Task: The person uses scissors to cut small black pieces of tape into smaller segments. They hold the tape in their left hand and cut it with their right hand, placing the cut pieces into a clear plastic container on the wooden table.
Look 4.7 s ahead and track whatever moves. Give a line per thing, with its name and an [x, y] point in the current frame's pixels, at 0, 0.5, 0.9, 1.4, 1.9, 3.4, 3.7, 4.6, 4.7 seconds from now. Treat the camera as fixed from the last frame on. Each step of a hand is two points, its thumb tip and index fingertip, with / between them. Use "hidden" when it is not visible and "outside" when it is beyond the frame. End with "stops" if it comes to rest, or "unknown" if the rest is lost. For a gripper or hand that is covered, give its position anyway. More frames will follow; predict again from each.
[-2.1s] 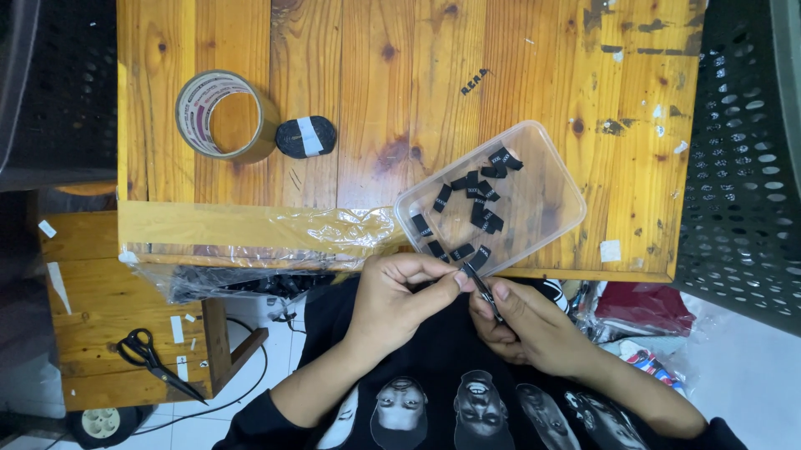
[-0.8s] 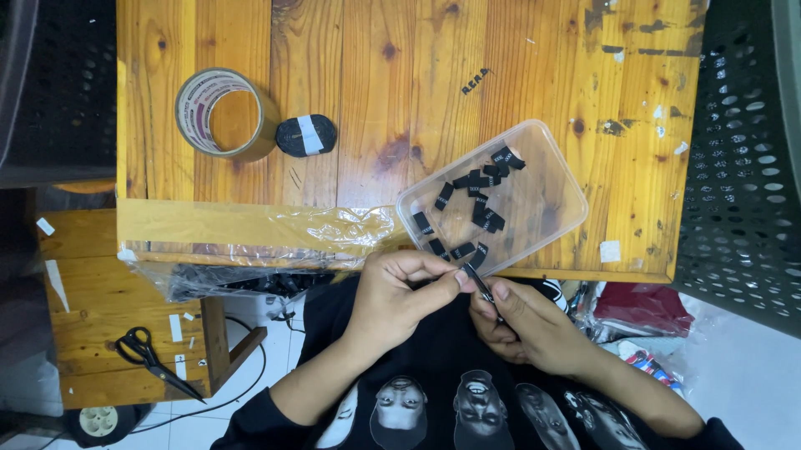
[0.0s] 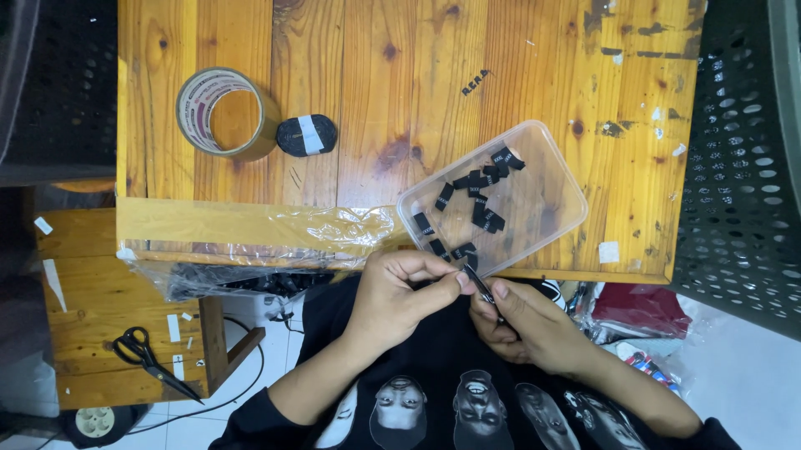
small black thread snips: [482, 289] [483, 288] [482, 288] [482, 288] [483, 289] [559, 254] [531, 279] [491, 281] [491, 281]
black printed label strip: [459, 267] [459, 267] [458, 267] [458, 267] [459, 269] [482, 281] [460, 260] [467, 262] [467, 262]
left hand: [462, 276]/[472, 280] [465, 276]/[473, 281] [463, 276]/[473, 281] [462, 278]/[473, 280] [465, 278]/[473, 280] [478, 288]/[488, 284] [462, 270]/[465, 261] [474, 268]/[478, 264] [473, 268]/[478, 264]
right hand: [495, 283]/[494, 322] [497, 283]/[498, 322] [497, 282]/[495, 322] [495, 280]/[495, 322] [495, 280]/[496, 320] [528, 271]/[520, 266] [571, 281]/[500, 297] [501, 280]/[491, 316] [500, 280]/[492, 314]

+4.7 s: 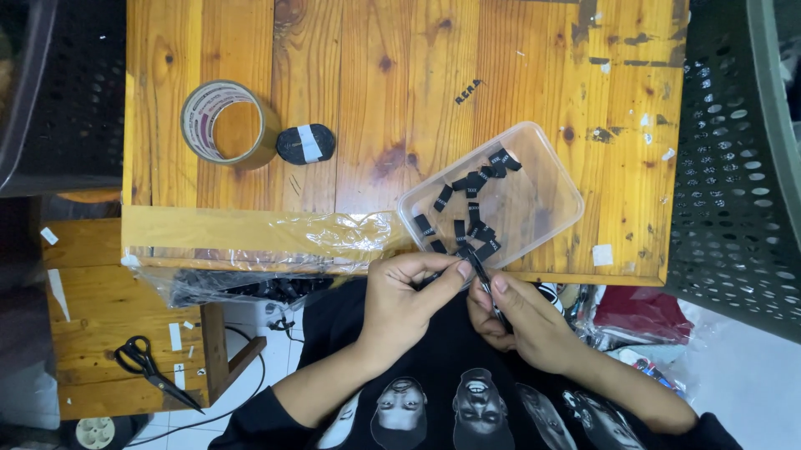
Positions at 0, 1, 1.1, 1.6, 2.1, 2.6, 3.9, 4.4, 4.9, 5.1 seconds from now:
small black thread snips: [484, 281] [483, 278] [483, 278] [483, 278] [483, 278] [522, 269] [638, 235] [546, 258] [556, 255] [556, 253]
black printed label strip: [461, 262] [468, 261] [468, 262] [465, 262] [468, 262] [463, 262] [527, 276] [493, 294] [478, 286] [476, 285]
left hand: [466, 269]/[472, 264] [470, 272]/[475, 267] [470, 272]/[475, 267] [471, 269]/[476, 269] [475, 270]/[481, 279] [463, 272]/[469, 269] [493, 316]/[496, 305] [504, 307]/[499, 278] [481, 297]/[481, 296] [481, 291]/[482, 293]
right hand: [493, 280]/[486, 314] [493, 279]/[487, 313] [492, 279]/[488, 314] [493, 278]/[489, 312] [492, 276]/[491, 313] [502, 291]/[493, 296] [607, 249]/[601, 254] [526, 286]/[507, 285] [526, 277]/[522, 283] [524, 272]/[518, 278]

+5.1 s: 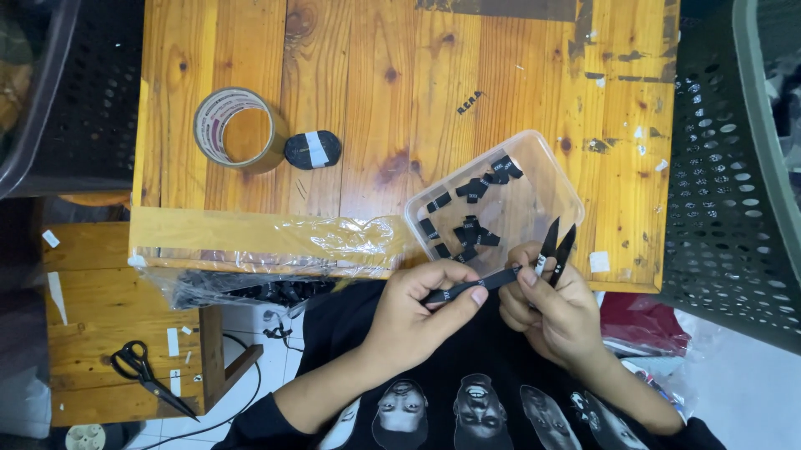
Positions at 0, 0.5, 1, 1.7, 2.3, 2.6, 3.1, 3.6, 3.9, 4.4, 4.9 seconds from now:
small black thread snips: [553, 255] [499, 293] [489, 290] [486, 287] [487, 287] [487, 286] [486, 282] [485, 282] [484, 282] [503, 278] [527, 282]
black printed label strip: [477, 285] [448, 266] [450, 275] [449, 271] [448, 271] [448, 271] [448, 271] [447, 272] [447, 272] [440, 275] [458, 297]
left hand: [481, 291]/[482, 293] [452, 271]/[452, 265] [474, 275]/[480, 282] [467, 270]/[471, 267] [471, 263]/[473, 260] [471, 261]/[473, 258] [471, 261]/[473, 258] [472, 264]/[472, 258] [470, 264]/[470, 259] [466, 267]/[469, 265] [482, 292]/[483, 302]
right hand: [523, 273]/[517, 279] [510, 290]/[487, 320] [497, 283]/[483, 318] [494, 277]/[485, 315] [496, 272]/[480, 313] [497, 271]/[481, 314] [494, 270]/[481, 311] [494, 272]/[479, 312] [495, 271]/[479, 310] [517, 277]/[484, 298] [490, 296]/[498, 304]

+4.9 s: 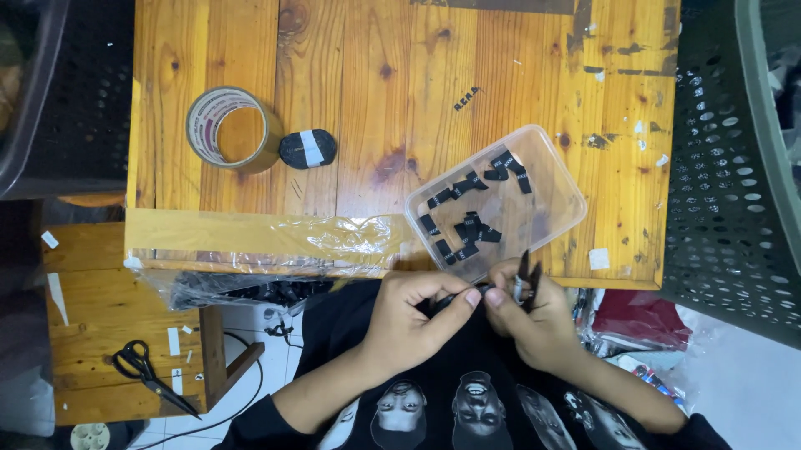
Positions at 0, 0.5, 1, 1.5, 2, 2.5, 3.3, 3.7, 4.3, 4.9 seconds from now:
small black thread snips: [526, 281] [560, 252] [528, 281] [487, 288] stops
black printed label strip: [456, 297] [473, 286] [455, 269] [453, 269] [453, 271] [450, 273] [472, 267] stops
left hand: [479, 292]/[481, 303] [478, 298]/[478, 299] [458, 278]/[463, 266] [460, 276]/[463, 268] [462, 276]/[462, 268] [467, 276]/[469, 267] [471, 280]/[466, 257] [463, 275]/[466, 265] [455, 266]/[460, 249] [463, 265]/[460, 259]
right hand: [488, 296]/[495, 304] [527, 266]/[531, 279] [540, 273]/[503, 299] [499, 287]/[491, 320] [494, 279]/[491, 314] stops

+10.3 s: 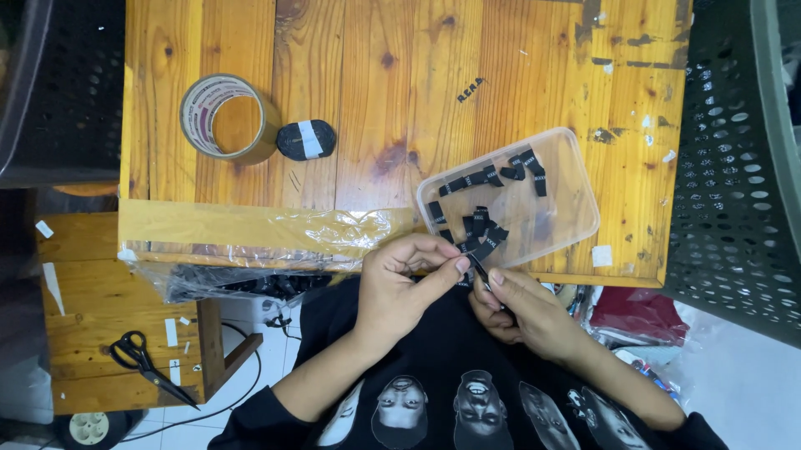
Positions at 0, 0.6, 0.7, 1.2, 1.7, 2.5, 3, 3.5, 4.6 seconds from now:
small black thread snips: [484, 276] [493, 281] [506, 276] [532, 287] [600, 236] [556, 242] [541, 260] [499, 290] [490, 286]
black printed label strip: [471, 255] [468, 252] [467, 256] [481, 286] [513, 270] [494, 268] [480, 256] stops
left hand: [465, 262]/[460, 253] [464, 263]/[461, 252] [464, 264]/[460, 252] [477, 302]/[474, 284] [486, 303]/[481, 297] [476, 279]/[484, 275] [469, 273]/[479, 261] [467, 267]/[475, 263] [460, 266]/[471, 264]
right hand: [492, 267]/[490, 310] [501, 270]/[489, 306] [518, 270]/[498, 301] [487, 296]/[492, 287] [553, 243]/[548, 234] [520, 254]/[512, 255] [558, 265]/[512, 281] [509, 288]/[484, 306] [502, 279]/[478, 304]

